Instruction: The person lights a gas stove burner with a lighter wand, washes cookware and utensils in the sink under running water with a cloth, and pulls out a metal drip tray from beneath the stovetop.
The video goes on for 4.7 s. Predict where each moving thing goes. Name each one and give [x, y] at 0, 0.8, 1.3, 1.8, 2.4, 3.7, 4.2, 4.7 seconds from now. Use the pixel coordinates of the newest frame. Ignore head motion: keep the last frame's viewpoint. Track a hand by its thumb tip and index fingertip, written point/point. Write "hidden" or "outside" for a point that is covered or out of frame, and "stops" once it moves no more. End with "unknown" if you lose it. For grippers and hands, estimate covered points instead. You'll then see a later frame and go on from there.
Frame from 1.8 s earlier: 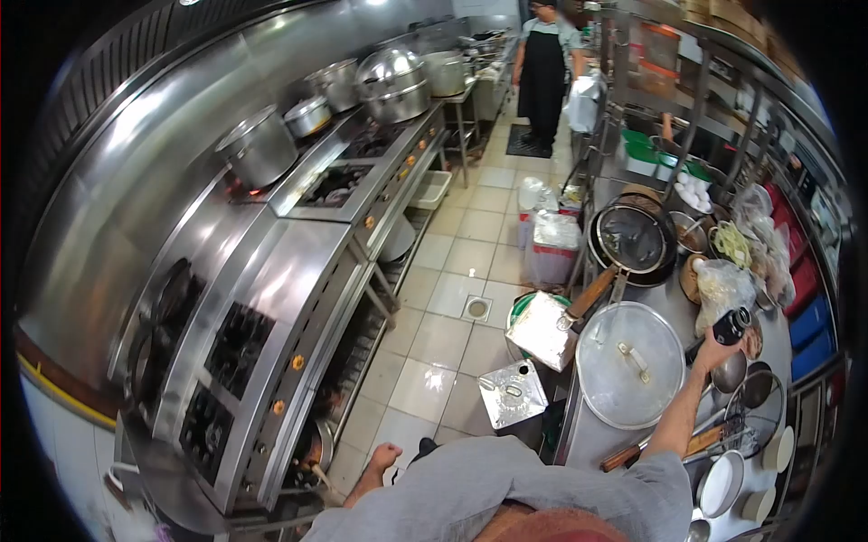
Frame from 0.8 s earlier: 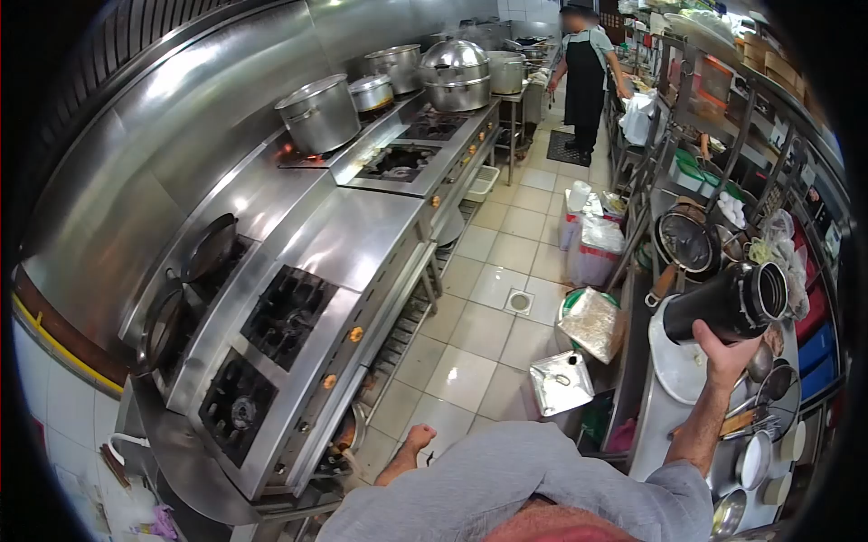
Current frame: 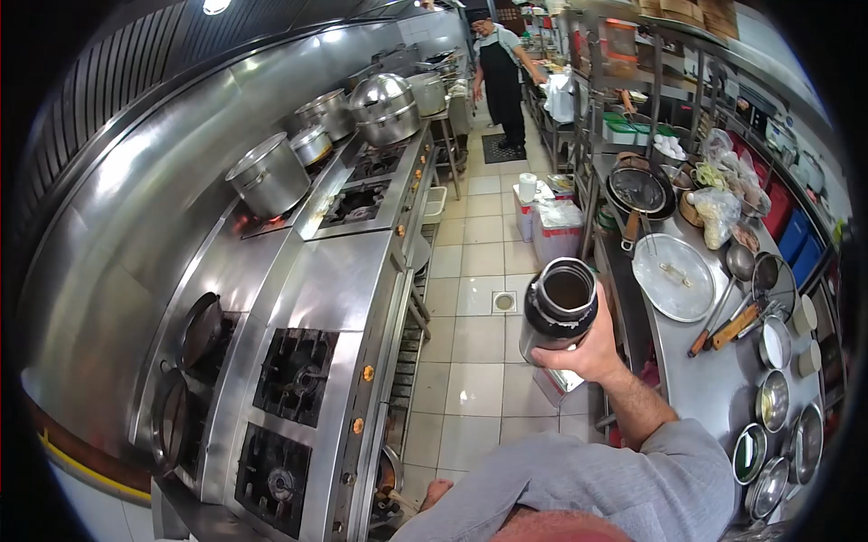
black metal flask: [559, 312] [729, 366] [734, 363] [734, 363] [734, 363] [685, 328] [674, 318] [697, 339]
left hand: [452, 484]/[450, 485] [496, 342]/[469, 310] [525, 302]/[501, 260] [478, 426]/[465, 415] [472, 458]/[463, 455] [488, 439]/[479, 433] [471, 459]/[462, 457] [472, 456]/[463, 452]
right hand: [541, 357]/[569, 273] [721, 360]/[749, 362] [609, 345]/[650, 304] [513, 297]/[516, 310] [678, 334]/[708, 331] [665, 346]/[699, 312] [645, 349]/[688, 262] [666, 350]/[723, 264]

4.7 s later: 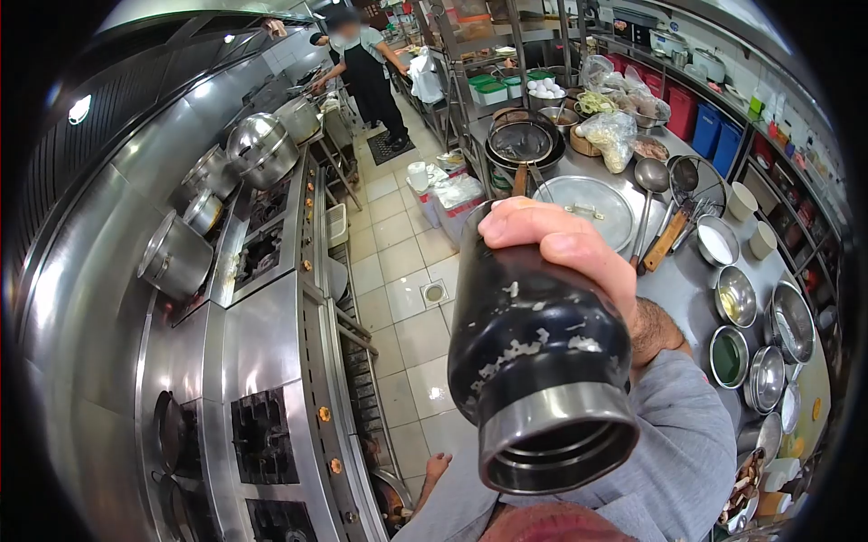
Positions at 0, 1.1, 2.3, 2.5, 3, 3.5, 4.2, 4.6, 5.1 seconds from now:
black metal flask: [540, 341] [496, 364] [505, 361] [511, 366] [536, 357] [613, 280] [688, 274] [689, 249] [686, 257]
left hand: [452, 454]/[443, 453] [448, 459]/[440, 458] [449, 457]/[440, 456] [449, 457]/[440, 456] [449, 458]/[440, 457] [444, 452]/[438, 450] [452, 438]/[444, 436] [465, 437]/[456, 437] [460, 434]/[451, 435]
right hand: [510, 357]/[535, 242] [495, 372]/[482, 276] [462, 393]/[552, 325] [470, 402]/[568, 345] [505, 376]/[587, 307] [575, 323]/[617, 210] [674, 266]/[707, 264] [674, 243]/[707, 244] [548, 234]/[548, 227]

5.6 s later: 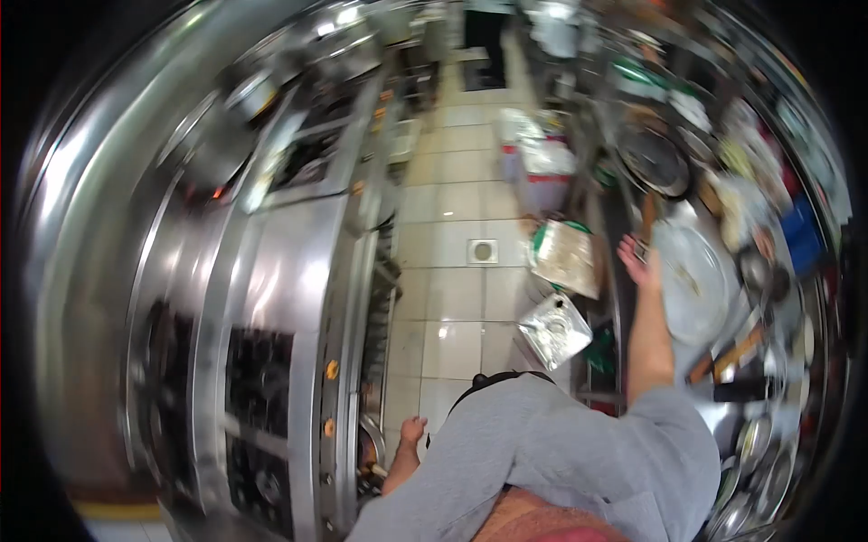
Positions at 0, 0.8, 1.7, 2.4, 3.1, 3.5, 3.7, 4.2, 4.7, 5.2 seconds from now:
frying pan with stacked wire strainers: [652, 160] [592, 124] [204, 222] [180, 233] [183, 240] stops
left hand: [426, 417]/[419, 416] [411, 392]/[405, 393] [384, 436]/[388, 441] [361, 416]/[366, 416] [111, 317]/[113, 282] [78, 367]/[65, 349] [58, 366]/[47, 346] unknown
right hand: [645, 240]/[634, 235] [601, 196]/[589, 196] [248, 237]/[252, 242] [210, 242]/[213, 241] [247, 219]/[250, 224] [398, 219]/[401, 225] [425, 232]/[427, 238] [485, 258]/[490, 254] [465, 5]/outside outside

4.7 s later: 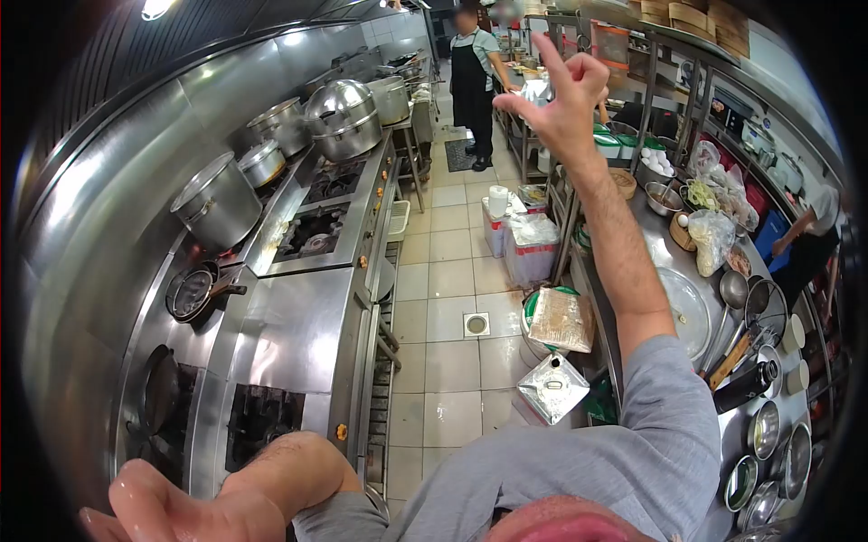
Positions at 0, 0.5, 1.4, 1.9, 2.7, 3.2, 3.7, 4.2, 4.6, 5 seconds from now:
right hand: [499, 105]/[533, 43] [441, 90]/[471, 24] unknown

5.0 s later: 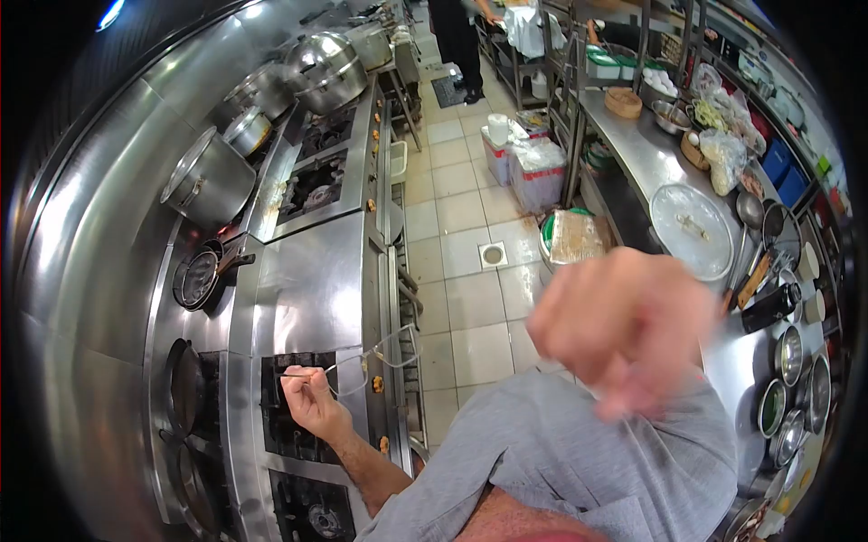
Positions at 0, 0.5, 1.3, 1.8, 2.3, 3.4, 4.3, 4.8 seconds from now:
left hand: [317, 370]/[314, 381] [344, 346]/[337, 346] [300, 505]/[248, 443] unknown
right hand: [602, 418]/[621, 398] [510, 310]/[499, 264] [662, 377]/[714, 332] unknown

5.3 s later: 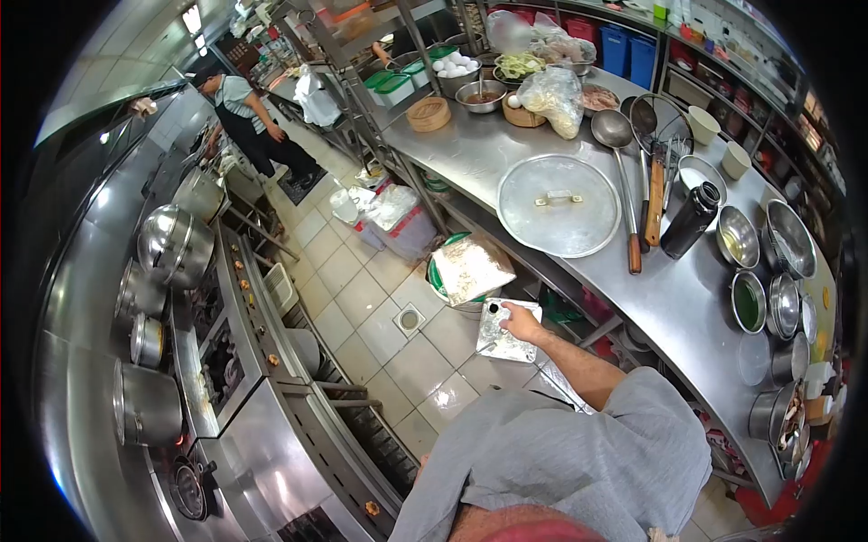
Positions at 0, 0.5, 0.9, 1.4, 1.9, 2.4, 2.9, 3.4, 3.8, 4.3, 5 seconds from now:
large round aluminium lid: [559, 203] [559, 203] [559, 203] [559, 203] [559, 203] [559, 203] [552, 200] [515, 189] [381, 193] [322, 279] [276, 481]
square metal oil tin: [509, 331] [502, 327] [476, 325] [452, 315] [477, 297] [477, 297] [477, 297] [477, 297] hidden hidden hidden
left hand: [434, 450]/[434, 449] [408, 421]/[413, 423] [361, 395]/[369, 398] [342, 378]/[350, 383] [339, 328]/[349, 336] [349, 316]/[353, 327] [347, 291]/[349, 299] [343, 330]/[345, 339] [348, 358]/[351, 365] [399, 456]/[406, 458] [490, 509]/[499, 505]
right hand: [502, 325]/[504, 306] [474, 343]/[474, 326] [428, 303]/[432, 290] [408, 305]/[413, 294] [449, 285]/[455, 277] [451, 199]/[454, 188] [547, 187]/[556, 191] [512, 182]/[517, 179] [386, 191]/[382, 187] [322, 280]/[320, 275] [272, 480]/[260, 479]

